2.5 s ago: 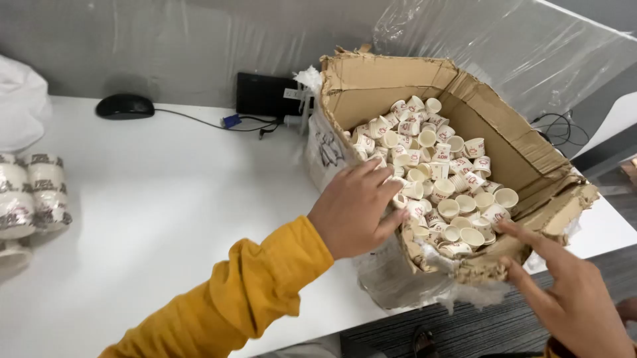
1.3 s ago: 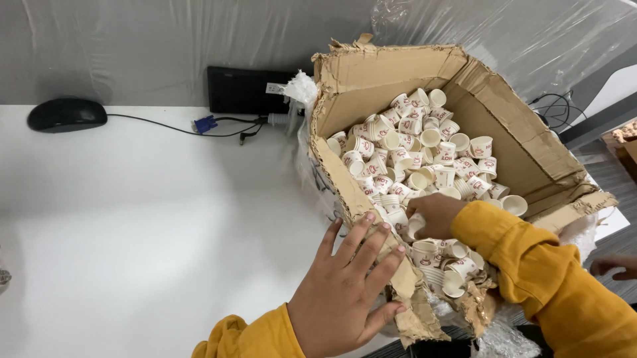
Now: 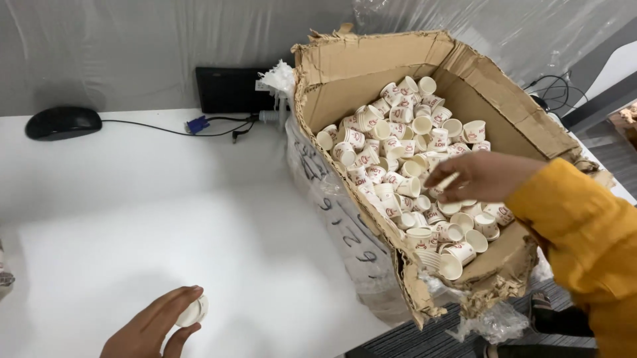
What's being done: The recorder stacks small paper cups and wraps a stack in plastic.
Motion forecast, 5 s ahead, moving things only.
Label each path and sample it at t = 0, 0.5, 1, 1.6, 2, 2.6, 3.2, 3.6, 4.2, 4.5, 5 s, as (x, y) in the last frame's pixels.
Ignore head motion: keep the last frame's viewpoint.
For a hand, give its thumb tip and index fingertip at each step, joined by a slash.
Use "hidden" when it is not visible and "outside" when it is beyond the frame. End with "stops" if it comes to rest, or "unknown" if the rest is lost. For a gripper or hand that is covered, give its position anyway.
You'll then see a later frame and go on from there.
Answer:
small white paper cup: (192, 311) (188, 319) (183, 332) hidden hidden (186, 319) stops
handful of paper cups: hidden hidden hidden hidden (389, 204) (373, 212) (401, 171) (411, 30) (170, 159) (197, 166) (193, 173)
left hand: (200, 321)/(198, 286) (195, 328)/(197, 300) (190, 336)/(196, 309) (320, 237)/(320, 206) (366, 197)/(354, 173) (343, 201)/(366, 187) (366, 169)/(380, 154) (366, 21)/outside (172, 165)/(154, 144) (178, 188)/(166, 150) (172, 164)/(150, 134)
right hand: (435, 201)/(423, 188) (390, 222)/(384, 170) (390, 221)/(364, 182) (389, 204)/(372, 189) (397, 205)/(374, 181) (384, 239)/(360, 215) (405, 172)/(381, 149) (460, 32)/(446, 21) (169, 116)/(185, 120) (217, 139)/(217, 144) (249, 258)/(244, 225)

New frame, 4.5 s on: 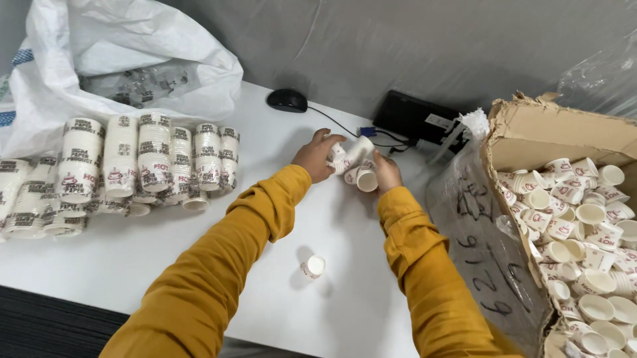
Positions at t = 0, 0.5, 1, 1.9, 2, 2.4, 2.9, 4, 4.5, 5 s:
handful of paper cups: hidden hidden hidden (513, 251) (510, 255) (501, 257) (545, 240) (360, 141) (356, 189) hidden
left hand: (335, 173)/(344, 142) (357, 153)/(355, 125) (617, 234)/(628, 183) (518, 265)/(516, 235) (506, 264)/(519, 236) (501, 267)/(499, 231) (534, 258)/(552, 235) (348, 158)/(365, 130) (315, 170)/(339, 136) (341, 252)/(366, 248)
right hand: (377, 150)/(370, 154) (400, 250)/(398, 224) outside (538, 261)/(522, 245) (533, 271)/(517, 250) (527, 270)/(522, 260) (565, 253)/(545, 241) (368, 166)/(377, 135) (454, 155)/(451, 117) (599, 247)/(594, 231)

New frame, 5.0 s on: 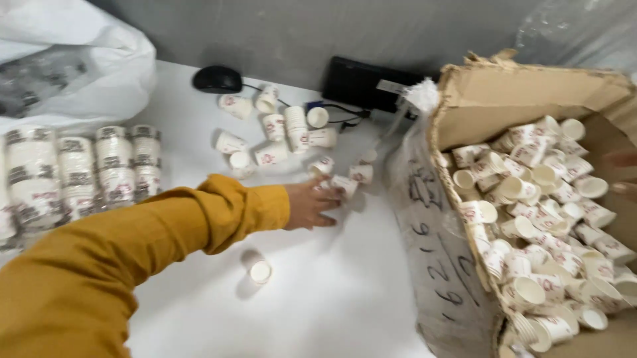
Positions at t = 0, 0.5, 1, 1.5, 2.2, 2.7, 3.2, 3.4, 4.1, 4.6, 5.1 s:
handful of paper cups: hidden hidden (520, 169) (496, 217) (523, 203) (437, 83) (262, 87) (267, 93) hidden hidden hidden
handful of paper cups: hidden hidden hidden hidden hidden hidden hidden hidden (473, 243) (479, 235) (608, 158)
left hand: (309, 234)/(333, 226) (602, 172)/(597, 146) (523, 187)/(503, 158) (478, 239)/(485, 214) (498, 225)/(528, 190) (399, 113)/(461, 54) (255, 108)/(259, 76) (243, 115)/(252, 85) (464, 258)/(443, 226) (464, 262)/(479, 223) (569, 181)/outside
right hand: (564, 190)/(560, 173) (574, 170)/(599, 175) (524, 172)/(536, 177) (488, 216)/(487, 225) (532, 187)/(502, 184) (431, 92)/(413, 71) (271, 110)/(280, 67) (300, 110)/(289, 67) (493, 237)/(508, 252) (463, 247)/(486, 236) (584, 150)/(615, 111)

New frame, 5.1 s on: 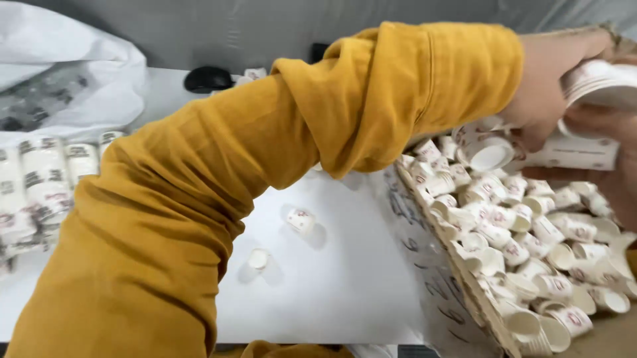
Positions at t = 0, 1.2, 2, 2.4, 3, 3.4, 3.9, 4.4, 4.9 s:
small white paper cup: (259, 260) (259, 260) (259, 260) (259, 260) (236, 267) (247, 268) (231, 301) stops
small white paper cup: (300, 220) (287, 238) (292, 183) (255, 181) hidden hidden hidden hidden hidden
small white paper cup: hidden (315, 295) (305, 202) (335, 171) (266, 238) (260, 230) (258, 244) (244, 278) (245, 283)
left hand: (534, 150)/(615, 69) (274, 264)/(277, 221) (276, 196)/(284, 176) (246, 192)/(245, 178) (235, 293)/(251, 252) (250, 288)/(261, 246) (251, 284)/(249, 227) (253, 282)/(251, 254) (250, 283)/(254, 262)
right hand: (540, 119)/(571, 79) (413, 348)/(402, 329) (314, 213)/(317, 191) (338, 178)/(345, 156) (285, 241)/(280, 216) (283, 231)/(280, 208) (283, 242)/(280, 216) (275, 265)/(272, 239) (272, 278)/(269, 260)

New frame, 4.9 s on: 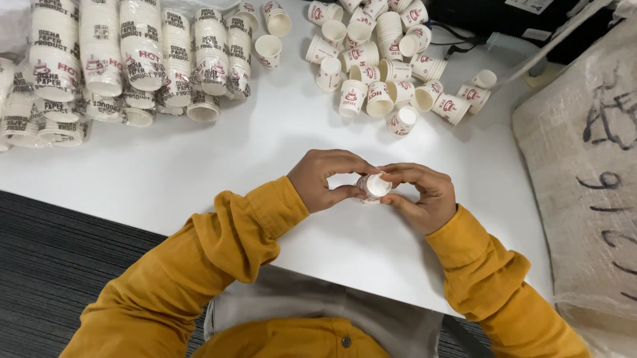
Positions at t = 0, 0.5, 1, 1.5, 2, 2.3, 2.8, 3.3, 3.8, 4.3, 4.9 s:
small white paper cup: (374, 187) (367, 193) (364, 198) (364, 198) (364, 198) (364, 198) hidden hidden hidden hidden hidden
small white paper cup: (401, 120) (401, 120) (401, 120) (392, 140) (380, 170) (373, 189) (367, 197) (362, 199) stops
small white paper cup: (352, 98) (352, 98) (352, 98) (352, 98) (352, 98) (352, 98) (352, 98) (353, 96) (373, 112) (380, 138) (377, 137)
left hand: (361, 197)/(378, 172) (356, 202)/(365, 184) (360, 171)/(366, 139) (379, 149)/(391, 130) (362, 172)/(378, 158) (360, 195)/(378, 175) (354, 198)/(376, 182) (342, 125)/(344, 97) (359, 123)/(367, 93) (371, 143)/(385, 120) (363, 141)/(380, 115)
right hand: (382, 201)/(385, 179) (375, 204)/(375, 187) (410, 154)/(422, 136) (397, 156)/(403, 128) (391, 181)/(399, 158) (384, 201)/(387, 178) (379, 210)/(383, 189) (398, 157)/(402, 138) (391, 152)/(404, 117) (379, 157)/(397, 127) (397, 156)/(403, 132)

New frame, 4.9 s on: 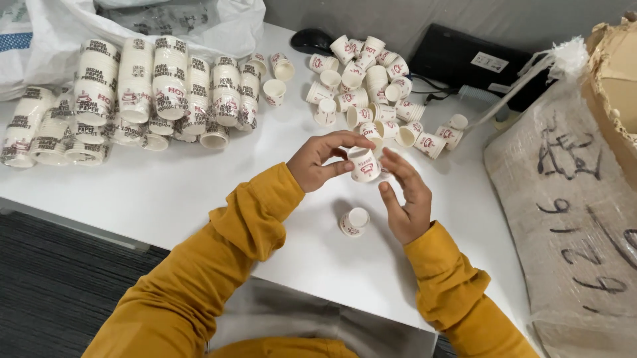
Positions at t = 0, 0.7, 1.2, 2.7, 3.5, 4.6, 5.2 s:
small white paper cup: (364, 165) (363, 208) (356, 218) (354, 221) (354, 221) hidden hidden
small white paper cup: hidden (384, 158) (384, 158) (396, 164) (364, 210) (351, 229) (351, 229)
small white paper cup: hidden (367, 134) (367, 134) (350, 141) (352, 143) (349, 146) (362, 162)
left hand: (352, 167)/(367, 145) (354, 208)/(367, 190) (344, 214)/(364, 207) (344, 156)/(340, 129) (352, 212)/(362, 194) (346, 155)/(336, 125) (359, 172)/(362, 144)
right hand: (382, 181)/(387, 160) (373, 222)/(377, 204) (365, 232)/(369, 218) (393, 175)/(407, 153) (378, 215)/(378, 199) (371, 185)/(376, 163) (377, 181)/(380, 161)

